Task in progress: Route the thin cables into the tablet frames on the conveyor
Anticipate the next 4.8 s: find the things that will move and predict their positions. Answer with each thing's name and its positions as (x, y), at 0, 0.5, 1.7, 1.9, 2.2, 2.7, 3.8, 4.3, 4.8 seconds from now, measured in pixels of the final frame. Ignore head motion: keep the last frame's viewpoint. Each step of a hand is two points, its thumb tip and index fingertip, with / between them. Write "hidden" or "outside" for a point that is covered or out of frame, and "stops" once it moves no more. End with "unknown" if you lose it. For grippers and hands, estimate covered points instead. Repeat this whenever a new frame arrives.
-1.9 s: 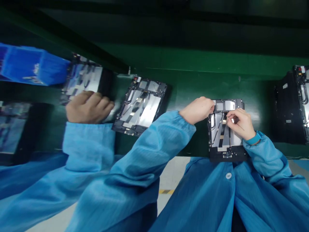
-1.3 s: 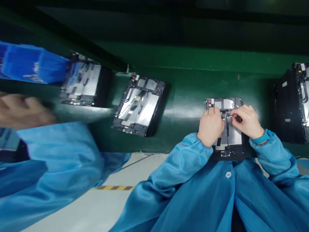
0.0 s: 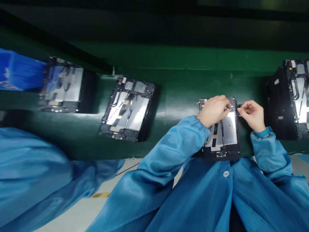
left hand: (229, 109)/(229, 109) (229, 107)/(227, 109) (229, 108)/(227, 109) (229, 108)/(227, 109) (230, 108)/(228, 109) (198, 121)/(200, 124) (205, 140)/(201, 136) (204, 134)/(199, 129) (204, 132)/(199, 129)
right hand: (236, 109)/(241, 108) (232, 109)/(234, 105) (229, 110)/(235, 105) (229, 110)/(235, 105) (231, 110)/(235, 106) (226, 113)/(228, 109) (207, 125)/(206, 131) (206, 121)/(203, 126) (206, 120)/(203, 126)

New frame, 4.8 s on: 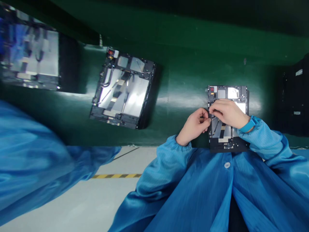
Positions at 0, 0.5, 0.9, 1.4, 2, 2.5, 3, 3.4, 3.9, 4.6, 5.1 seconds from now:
open black tablet frame: (228, 119) (228, 119) (228, 119) (228, 119) (228, 119) (216, 114) (111, 86) (107, 85) stops
open black tablet frame: outside outside outside outside outside outside outside outside (291, 98) (223, 119) (222, 120)
left hand: (211, 122)/(206, 119) (210, 119)/(205, 116) (210, 115)/(205, 111) (209, 106)/(202, 100) (212, 100)/(207, 99) (198, 111)/(196, 94) (80, 64)/(74, 56) (266, 117)/(267, 96) (264, 126)/(266, 96) (211, 111)/(213, 112) (199, 115)/(198, 117)
right hand: (214, 110)/(210, 116) (213, 105)/(210, 108) (213, 104)/(210, 107) (215, 98)/(212, 97) (234, 98)/(232, 94) (232, 119)/(238, 103) (251, 128)/(250, 124) outside (301, 118)/outside (224, 88)/(231, 89) (226, 94)/(224, 97)

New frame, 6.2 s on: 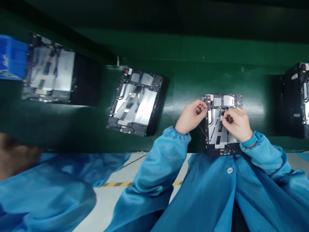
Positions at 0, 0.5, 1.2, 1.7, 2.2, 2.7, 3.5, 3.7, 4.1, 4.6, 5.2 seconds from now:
left hand: (206, 110)/(206, 109) (208, 113)/(206, 109) (206, 105)/(208, 110) (207, 106)/(207, 109) (217, 118)/(218, 115) (232, 108)/(233, 109) (237, 108)/(238, 107) (235, 104)/(234, 106) (235, 104)/(234, 106) (236, 104)/(234, 106) (208, 108)/(213, 104)
right hand: (225, 117)/(225, 121) (225, 118)/(224, 122) (229, 118)/(226, 121) (236, 112)/(235, 114) (238, 113)/(236, 114) (242, 109)/(245, 109) (243, 105)/(248, 106) (238, 106)/(243, 102) (237, 108)/(241, 104) (236, 108)/(242, 104) (243, 105)/(247, 102)

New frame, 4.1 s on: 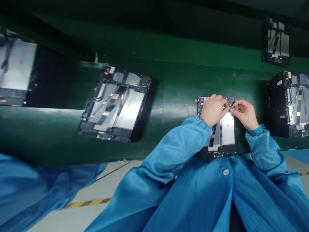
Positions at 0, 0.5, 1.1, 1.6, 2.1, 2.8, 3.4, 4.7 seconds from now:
left hand: (227, 107)/(226, 108) (228, 107)/(227, 109) (201, 111)/(206, 107) (193, 133)/(197, 123) (202, 139)/(198, 123) (202, 131)/(197, 123) (201, 127)/(197, 120) (202, 112)/(195, 108)
right hand: (229, 110)/(233, 106) (229, 110)/(233, 107) (235, 108)/(239, 105) (203, 136)/(201, 140) (202, 126)/(200, 130) (203, 122)/(200, 126) (202, 114)/(199, 116) (208, 108)/(203, 106)

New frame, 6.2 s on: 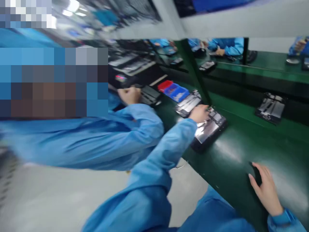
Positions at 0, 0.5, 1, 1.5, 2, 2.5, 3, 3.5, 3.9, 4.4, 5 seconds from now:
open black tablet frame: (271, 108) (271, 108) (271, 104) (265, 135) (261, 181) (260, 184) (258, 180) (261, 180) stops
right hand: (251, 175)/(251, 164) (245, 171)/(245, 165) (248, 167)/(245, 161) (278, 177)/(276, 174) (269, 165)/(264, 161) (267, 158)/(264, 158) (268, 158)/(265, 158) (265, 163)/(260, 159) (260, 166)/(257, 165) stops

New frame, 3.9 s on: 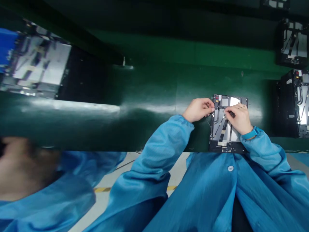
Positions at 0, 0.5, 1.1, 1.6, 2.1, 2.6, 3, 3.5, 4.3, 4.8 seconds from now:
left hand: (214, 110)/(213, 109) (213, 109)/(213, 109) (214, 108)/(214, 108) (214, 109)/(214, 110) (207, 107)/(214, 109) (214, 105)/(217, 109) (216, 105)/(217, 108) (214, 108)/(216, 107) (216, 110)/(215, 107) (213, 105)/(215, 107)
right hand: (227, 111)/(224, 112) (225, 113)/(223, 115) (226, 112)/(224, 114) (226, 112)/(224, 114) (220, 111)/(218, 111) (223, 111)/(221, 111) (225, 111)/(223, 112) (227, 110)/(224, 111) stops

